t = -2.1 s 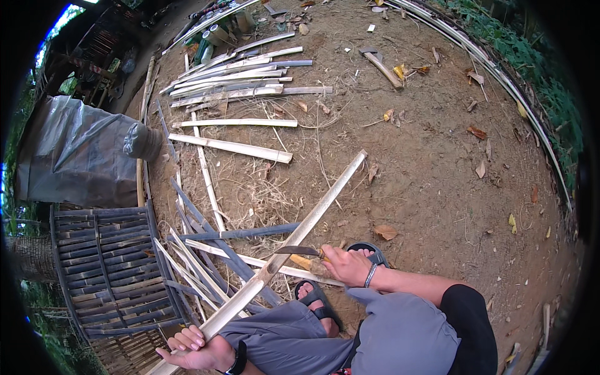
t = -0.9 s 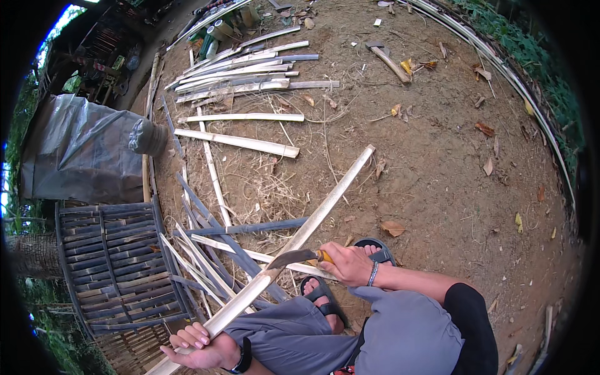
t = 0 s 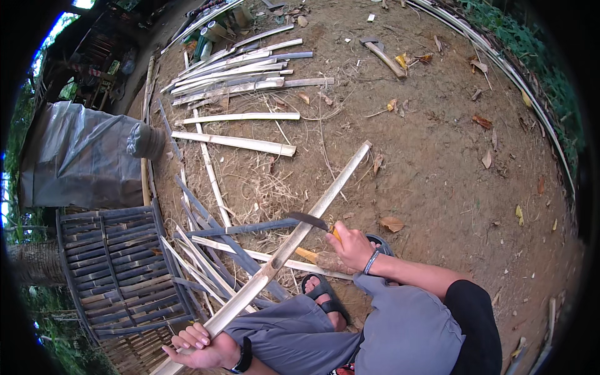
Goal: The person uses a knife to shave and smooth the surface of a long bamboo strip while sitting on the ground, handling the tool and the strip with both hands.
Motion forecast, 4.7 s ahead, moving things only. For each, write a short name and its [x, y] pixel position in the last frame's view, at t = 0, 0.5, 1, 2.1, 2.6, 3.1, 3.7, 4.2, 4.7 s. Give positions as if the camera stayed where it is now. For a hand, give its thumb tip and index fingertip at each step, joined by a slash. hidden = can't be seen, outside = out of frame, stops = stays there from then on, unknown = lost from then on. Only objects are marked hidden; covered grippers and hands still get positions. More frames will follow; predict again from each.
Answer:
long split bamboo strip: [277, 260] [278, 260] [278, 260] [280, 256] [278, 254] [279, 249] [273, 244] stops
curved knife with yellow handle: [321, 224] [317, 236] [322, 229] [335, 208] [329, 213] [349, 180] stops
left hand: [163, 348]/[189, 350] [163, 347]/[188, 350] [163, 346]/[188, 349] [161, 341]/[186, 346] [159, 339]/[182, 344] [159, 332]/[181, 338] [150, 324]/[170, 328] stops
right hand: [325, 244]/[337, 239] [325, 250]/[336, 244] [330, 236]/[340, 233] [338, 223]/[347, 222] [338, 219]/[347, 220] [352, 192]/[361, 195] [352, 195]/[361, 198] [353, 199]/[364, 195] [357, 199]/[364, 190]

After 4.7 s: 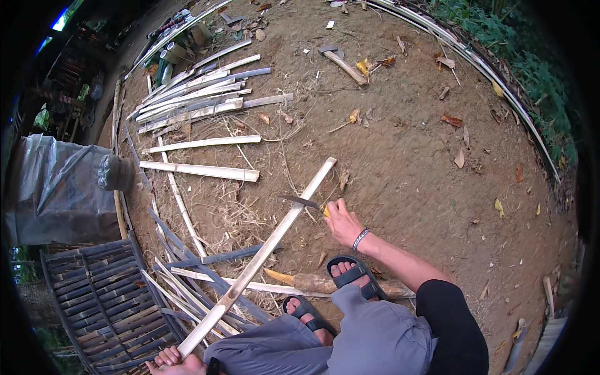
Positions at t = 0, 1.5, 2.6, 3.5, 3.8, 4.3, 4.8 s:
curved knife with yellow handle: [312, 204] [332, 188] [308, 226] [300, 234] [303, 232] [320, 201] [313, 222]
left hand: [144, 362]/[162, 364] [143, 361]/[160, 363] outside outside stops
right hand: [325, 219]/[332, 209] [342, 194]/[343, 190] [328, 237]/[329, 229] [326, 243]/[326, 235] [330, 240]/[327, 232] [335, 219]/[334, 211] [333, 229]/[333, 222]

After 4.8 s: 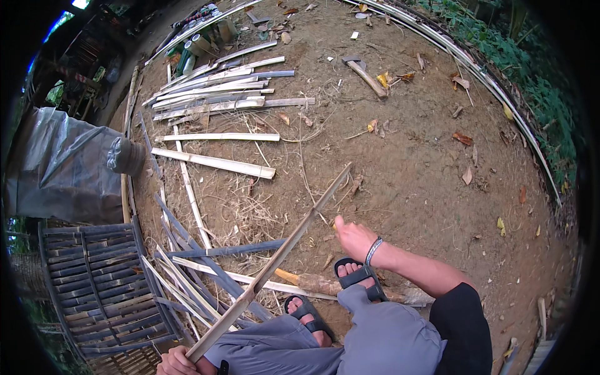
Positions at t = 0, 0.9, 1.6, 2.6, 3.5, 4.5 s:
long split bamboo strip: [264, 274] [266, 270] [267, 267] [275, 283] [269, 286] [274, 288]
curved knife with yellow handle: [327, 221] [349, 185] [355, 179] [335, 212] [309, 268] [316, 261]
right hand: [346, 230]/[346, 224] [359, 201]/[360, 196] [360, 190]/[361, 186] [358, 222]/[357, 215] [340, 273]/[338, 264] [346, 267]/[347, 257]

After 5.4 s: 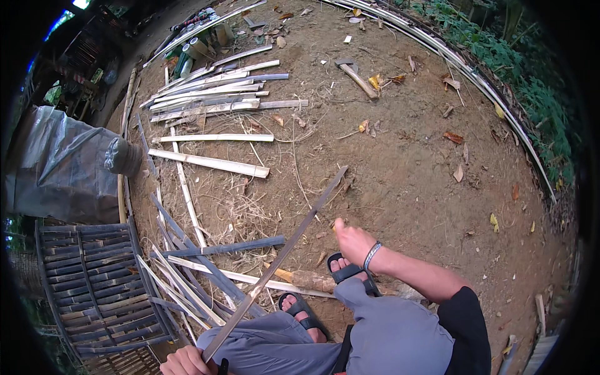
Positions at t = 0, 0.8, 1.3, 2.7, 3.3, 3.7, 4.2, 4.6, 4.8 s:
long split bamboo strip: [267, 275] [265, 268] [265, 262] [258, 263] [260, 263] [251, 259] stops
curved knife with yellow handle: [328, 222] [336, 200] [341, 188] [336, 193] [352, 181] [335, 182] [347, 178] stops
left hand: outside outside outside outside outside [130, 355]/[157, 355] [127, 347]/[155, 351] stops
right hand: [345, 235]/[347, 227] [352, 216]/[353, 210] [355, 202]/[355, 196] [348, 202]/[349, 196] [357, 199]/[360, 191] [345, 192]/[347, 188] [353, 190]/[356, 186] [355, 191]/[358, 188] [351, 192]/[353, 186]

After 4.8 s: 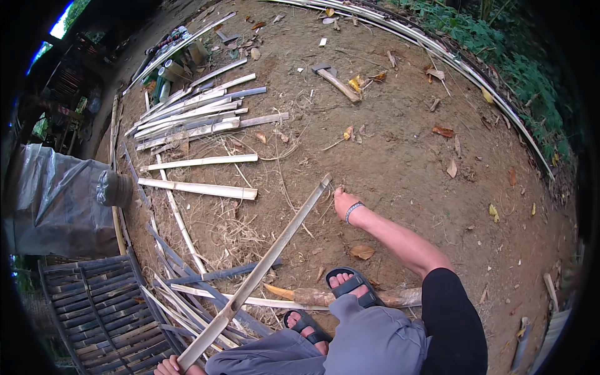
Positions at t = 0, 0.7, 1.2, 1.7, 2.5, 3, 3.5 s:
long split bamboo strip: [244, 291] [251, 322] [251, 325] [250, 324] [267, 287] stops
curved knife with yellow handle: [332, 188] [318, 258] [336, 234] [319, 252] [322, 251] [308, 283] [302, 280]
left hand: outside outside outside outside [176, 346]/[198, 346] stops
right hand: [338, 205]/[340, 198] [329, 267]/[332, 259] [345, 245]/[346, 242] [333, 266]/[333, 259] [335, 267]/[338, 255] [324, 286]/[324, 275] [316, 287]/[319, 273]

